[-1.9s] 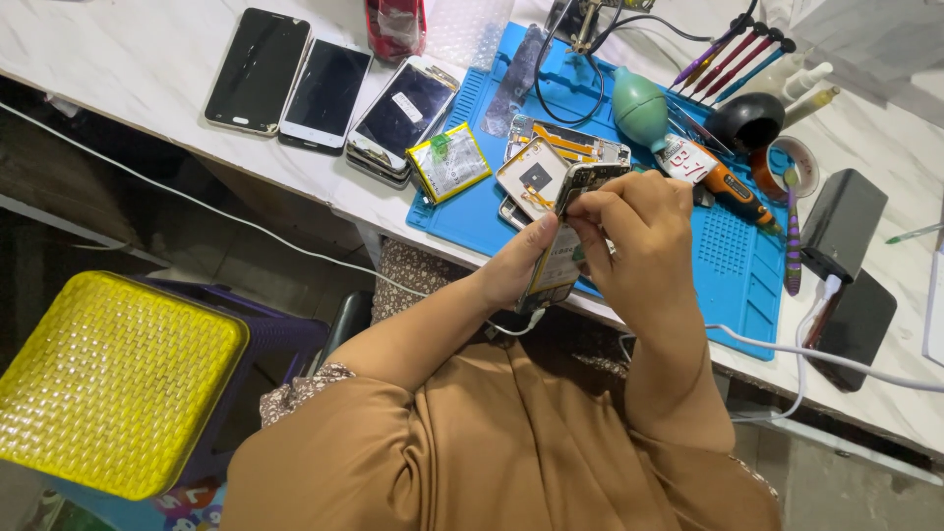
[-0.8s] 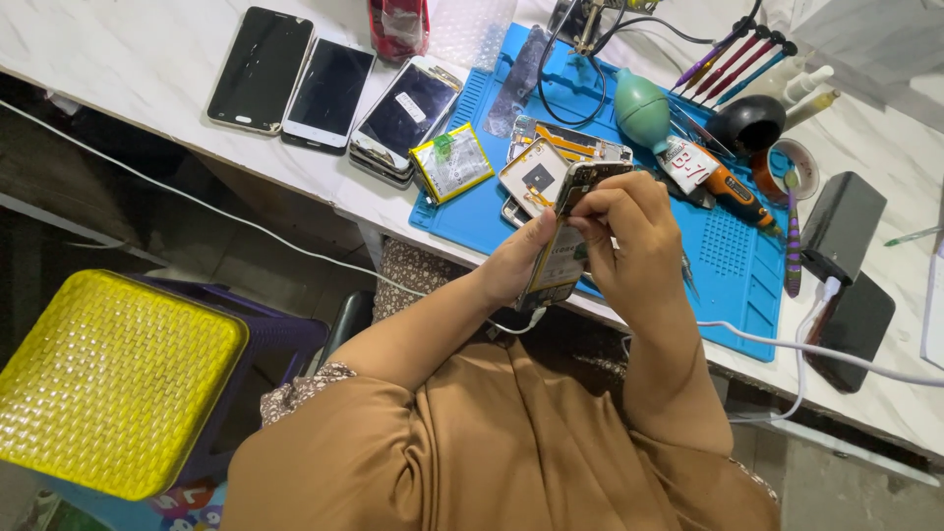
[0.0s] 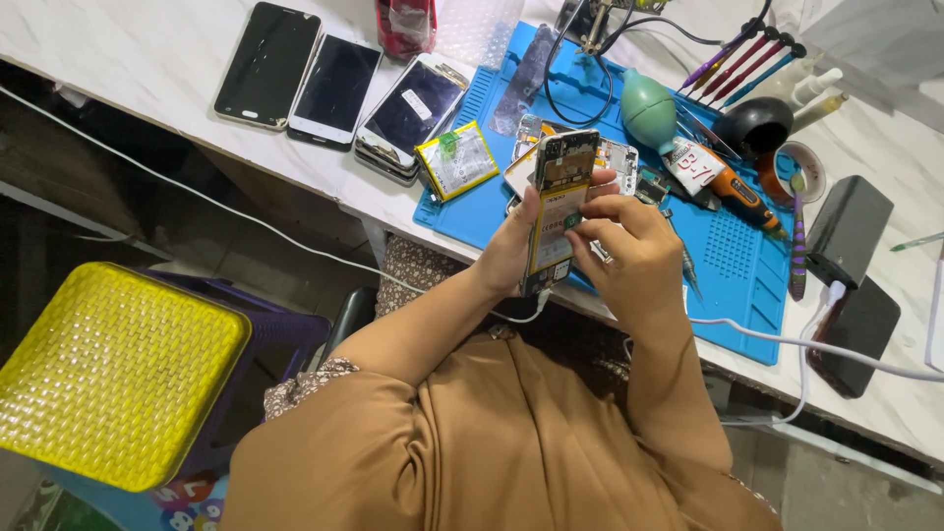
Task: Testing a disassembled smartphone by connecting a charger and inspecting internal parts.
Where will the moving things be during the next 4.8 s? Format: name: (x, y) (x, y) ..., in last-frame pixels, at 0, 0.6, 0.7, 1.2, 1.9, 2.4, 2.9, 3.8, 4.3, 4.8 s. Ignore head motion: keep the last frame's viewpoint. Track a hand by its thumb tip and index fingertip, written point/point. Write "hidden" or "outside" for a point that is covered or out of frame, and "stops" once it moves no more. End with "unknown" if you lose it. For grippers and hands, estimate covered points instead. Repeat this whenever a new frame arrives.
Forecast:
opened white smartphone without back cover: (558, 211) (552, 208) (548, 206) (548, 204) (534, 189) (532, 194) (471, 163) (343, 138) (376, 138) (518, 180)
yellow-edged phone battery: (558, 226) (550, 220) (547, 217) (550, 216) (566, 212) (659, 180) (640, 207) stops
yellow-edged phone battery with green tab and sticker: (457, 161) (457, 161) (457, 161) (457, 161) (457, 161) (457, 161) (460, 158) (466, 153) (566, 140) (530, 223)
left hand: (527, 192)/(600, 173) (523, 180)/(593, 169) (512, 175)/(587, 164) (517, 173)/(588, 161) (495, 172)/(582, 156) (494, 155)/(558, 134) (424, 130)/(476, 85) (261, 128)/(358, 61) (306, 128)/(384, 56) (461, 161)/(547, 126)
right hand: (573, 222)/(580, 232) (583, 221)/(586, 227) (603, 219)/(606, 224) (556, 233)/(594, 225) (617, 204)/(610, 236) (710, 187)/(694, 210) (681, 189)/(684, 194) (459, 186)/(465, 110) (583, 163)/(627, 142) (548, 209)/(554, 187)

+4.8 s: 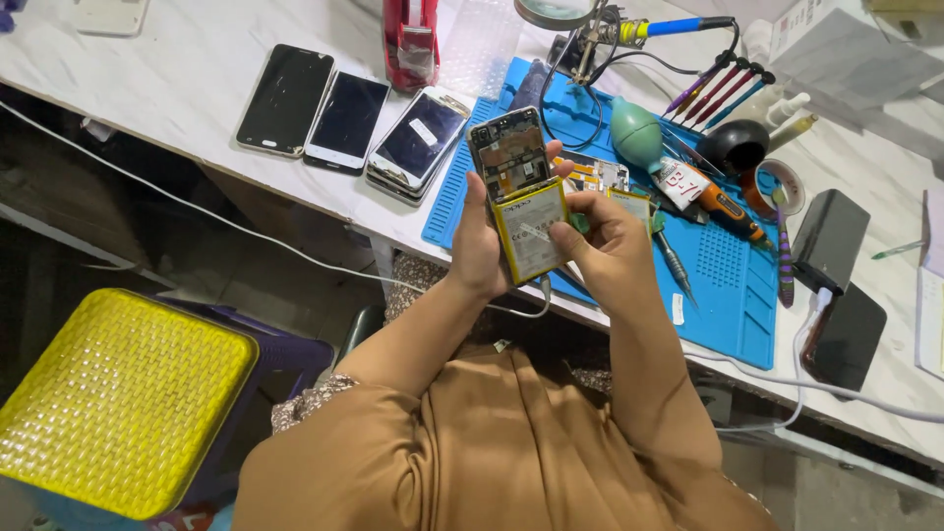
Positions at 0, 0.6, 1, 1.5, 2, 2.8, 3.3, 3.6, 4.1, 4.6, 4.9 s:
opened white smartphone without back cover: (519, 195) (531, 202) (544, 208) (556, 220) (557, 223) (560, 221) (556, 219) (540, 205) (527, 193) (533, 187) (561, 195)
yellow-edged phone battery with green tab and sticker: (533, 232) (538, 217) (547, 219) (553, 241) (551, 248) (556, 245) (553, 243) (539, 219) (529, 208) (536, 203) hidden
left hand: (467, 178)/(544, 146) (514, 187)/(557, 153) (558, 215)/(563, 170) (565, 227)/(572, 201) (559, 235)/(569, 212) (557, 230)/(572, 211) (554, 232)/(569, 210) (540, 177)/(568, 162) (540, 167)/(556, 153) (519, 220)/(539, 155) (551, 275)/(555, 152)
right hand: (548, 221)/(552, 201) (553, 212)/(575, 196) (551, 214)/(557, 215) (554, 208)/(597, 132) (545, 206)/(570, 149) (539, 202)/(576, 148) (534, 199)/(569, 148) (583, 191)/(610, 150) (552, 211)/(547, 214) (546, 207)/(577, 190) (570, 228)/(578, 227)

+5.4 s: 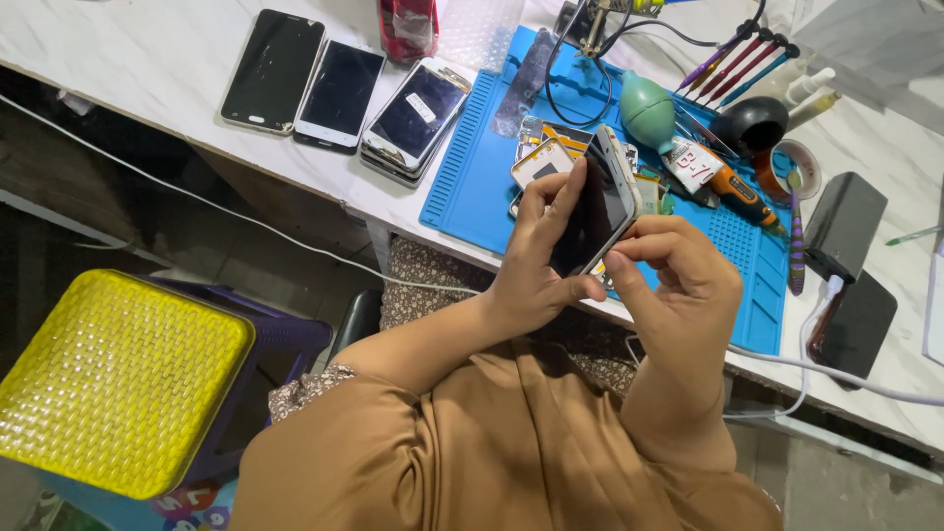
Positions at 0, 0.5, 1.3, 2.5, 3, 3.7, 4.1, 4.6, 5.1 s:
left hand: (602, 305)/(574, 162) (609, 307)/(574, 165) (616, 306)/(576, 170) (615, 300)/(579, 172) (617, 297)/(577, 169) (619, 295)/(578, 169) (619, 290)/(579, 169) stops

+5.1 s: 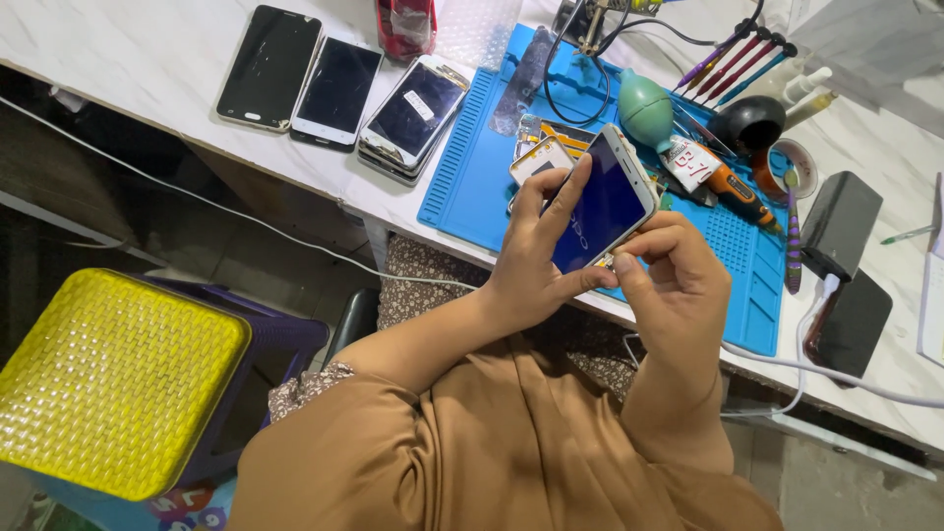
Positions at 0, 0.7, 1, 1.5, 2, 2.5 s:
opened white smartphone without back cover: (600, 202) (538, 173) (542, 164) (516, 160) (520, 166) (514, 162)
yellow-edged phone battery with green tab and sticker: hidden (543, 188) (546, 180) (521, 178) stops
left hand: (617, 287)/(578, 159) (508, 160)/(569, 147) (514, 153)/(568, 138) (484, 152)/(536, 127) (493, 156)/(539, 132) (489, 156)/(532, 126)
right hand: (620, 252)/(625, 252) (902, 335)/(919, 338) (846, 306)/(906, 311) (837, 304)/(905, 308) (853, 339)/(925, 329) (914, 334)/(860, 313)

